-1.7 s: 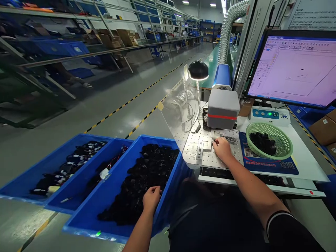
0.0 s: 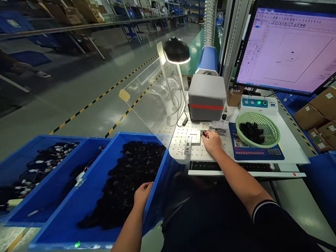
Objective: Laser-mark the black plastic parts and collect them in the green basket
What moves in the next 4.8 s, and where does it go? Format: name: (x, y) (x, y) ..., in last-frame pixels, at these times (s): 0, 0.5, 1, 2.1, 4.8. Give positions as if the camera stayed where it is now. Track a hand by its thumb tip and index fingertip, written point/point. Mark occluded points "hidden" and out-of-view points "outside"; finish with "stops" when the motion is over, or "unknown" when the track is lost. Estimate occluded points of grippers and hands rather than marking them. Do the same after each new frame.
left hand: (153, 184)/(153, 185) (154, 184)/(153, 185) (154, 183)/(153, 185) (153, 180)/(149, 182) (183, 171)/(185, 171)
right hand: (204, 136)/(204, 136) (207, 140)/(207, 138) (204, 136)/(205, 135) (216, 172)/(213, 167) (180, 183)/(180, 179)

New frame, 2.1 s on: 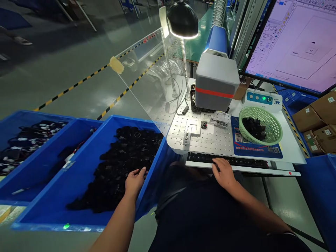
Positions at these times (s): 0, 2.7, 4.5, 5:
small black plastic part: hidden (194, 168) (205, 126) (204, 126)
left hand: (148, 168)/(144, 170) (180, 162)/(183, 161) (142, 173)/(140, 177) unknown
right hand: (214, 165)/(211, 160) (178, 174)/(178, 170) (205, 128)/(205, 128) (214, 153)/(211, 150)

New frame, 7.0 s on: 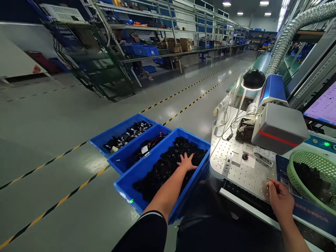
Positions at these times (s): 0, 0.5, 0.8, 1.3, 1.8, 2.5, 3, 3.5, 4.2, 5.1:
small black plastic part: hidden hidden hidden hidden hidden hidden (244, 166) (247, 157) stops
handful of black plastic parts: hidden hidden hidden (185, 173) (192, 179) (211, 195) (194, 184) hidden hidden hidden
left hand: (197, 168)/(193, 155) (194, 173)/(191, 163) (195, 172)/(193, 163) (188, 175)/(187, 173) unknown
right hand: (270, 183)/(269, 180) (270, 182)/(269, 179) (269, 180)/(267, 178) (246, 156)/(246, 153) (289, 165)/(287, 163) (225, 197)/(222, 188) (246, 169)/(244, 168) (246, 158)/(246, 155) stops

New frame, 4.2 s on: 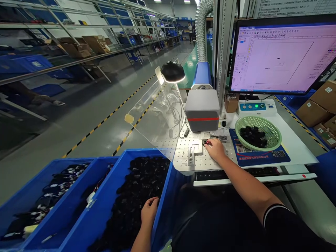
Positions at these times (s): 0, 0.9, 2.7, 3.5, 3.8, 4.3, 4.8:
small black plastic part: (206, 142) (206, 142) (205, 142) (205, 142) (205, 142) (223, 136) hidden
handful of black plastic parts: hidden hidden (155, 206) (154, 206) (154, 205) (147, 206) (175, 196)
left hand: (157, 198)/(158, 199) (158, 199)/(158, 199) (156, 199)/(158, 197) (155, 199)/(160, 193) (155, 199)/(158, 194) (148, 199)/(151, 192) (174, 187)/(179, 183)
right hand: (206, 145)/(206, 143) (206, 144)/(206, 143) (223, 164)/(220, 161) (221, 151)/(220, 150) (211, 146)/(210, 143) (224, 136)/(225, 135) (193, 183)/(189, 176)

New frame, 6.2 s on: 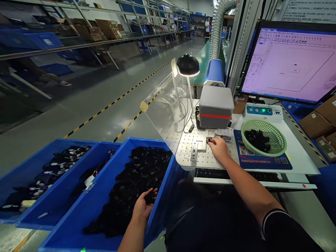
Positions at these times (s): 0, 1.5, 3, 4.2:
handful of black plastic parts: (150, 197) (152, 196) (150, 194) (187, 192)
left hand: (152, 191)/(152, 189) (154, 190)/(157, 186) (149, 188)/(153, 186) (188, 182)/(193, 179)
right hand: (211, 142)/(210, 141) (222, 181)/(218, 175) (221, 146)/(220, 145) (193, 186)/(190, 184)

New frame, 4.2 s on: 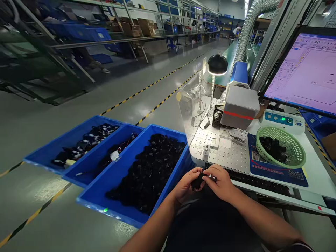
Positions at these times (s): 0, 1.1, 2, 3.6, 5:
small black plastic part: (204, 174) (222, 139) stops
handful of black plastic parts: (197, 183) (162, 179) (163, 180) (162, 180) (160, 180)
left hand: (200, 174)/(204, 172) (164, 171)/(163, 173) (164, 172)/(163, 173) (164, 173)/(164, 174) (163, 169)/(163, 172)
right hand: (204, 178)/(201, 175) (223, 142)/(224, 139) (222, 141)/(223, 141) (229, 182)/(227, 177) (233, 150)/(232, 149)

